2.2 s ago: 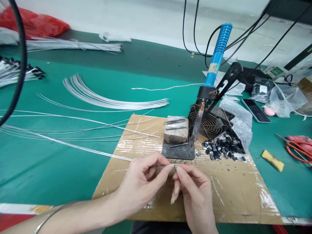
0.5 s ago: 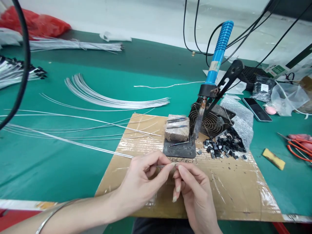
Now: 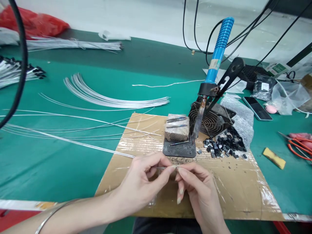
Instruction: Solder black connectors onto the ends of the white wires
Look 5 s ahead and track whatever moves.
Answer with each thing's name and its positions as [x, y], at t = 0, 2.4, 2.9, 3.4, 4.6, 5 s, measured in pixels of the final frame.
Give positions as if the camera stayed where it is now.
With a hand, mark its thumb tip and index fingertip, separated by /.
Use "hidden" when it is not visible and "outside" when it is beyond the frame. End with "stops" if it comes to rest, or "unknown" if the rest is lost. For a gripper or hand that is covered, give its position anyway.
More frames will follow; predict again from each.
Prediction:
pair of white wires: hidden [106, 101] [102, 102] [65, 121] [96, 164] [129, 140]
left hand: [173, 166]/[169, 178] [141, 103]/[140, 99] [128, 86]/[124, 91] [102, 128]/[91, 133] unknown

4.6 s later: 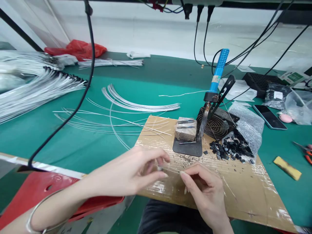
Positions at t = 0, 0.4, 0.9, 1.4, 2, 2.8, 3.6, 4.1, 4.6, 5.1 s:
pair of white wires: [127, 147] [148, 134] [147, 134] [138, 129] [131, 128] [130, 129] [130, 129] stops
right hand: [183, 173]/[182, 186] [193, 167]/[190, 181] [193, 158]/[187, 159] [191, 158]/[186, 160] [191, 160]/[186, 164] [192, 157]/[186, 161] [190, 157]/[186, 159] [191, 159]/[186, 162] [191, 160]/[185, 164] [189, 160]/[184, 160]

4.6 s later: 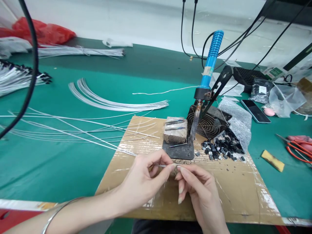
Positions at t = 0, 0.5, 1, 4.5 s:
pair of white wires: [98, 141] [97, 142] [92, 135] hidden
left hand: [176, 165]/[171, 173] [174, 163]/[172, 171] [161, 148]/[160, 156] [118, 160]/[114, 169]
right hand: [182, 170]/[176, 174] [180, 169]/[174, 169] [225, 169]/[210, 164] [173, 177]/[170, 173]

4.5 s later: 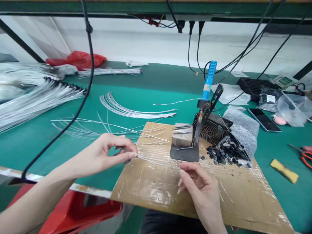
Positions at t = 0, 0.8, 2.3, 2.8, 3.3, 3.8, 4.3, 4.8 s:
pair of white wires: [122, 148] [129, 157] [131, 141] [131, 141] [130, 141] [130, 141] [124, 140] [123, 140]
right hand: [179, 171]/[177, 169] [182, 177]/[183, 189] [190, 169]/[185, 169] [190, 169]/[184, 173] [190, 169]/[185, 174] [192, 168]/[186, 170] [190, 165]/[185, 169] [192, 164]/[185, 168]

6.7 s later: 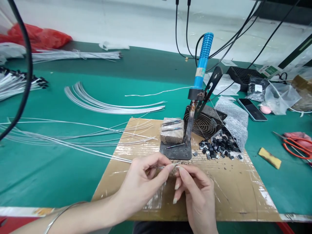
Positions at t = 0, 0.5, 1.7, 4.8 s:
left hand: [174, 164]/[173, 173] [173, 167]/[173, 177] [172, 165]/[171, 173] [144, 99]/[144, 100]

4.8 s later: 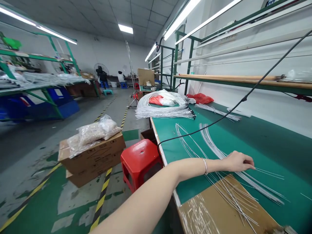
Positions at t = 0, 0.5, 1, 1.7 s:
pair of white wires: [232, 161] [234, 150] [216, 189] [223, 204]
left hand: [256, 170]/[254, 170] [253, 165]/[246, 161] [237, 225]/[225, 220] outside

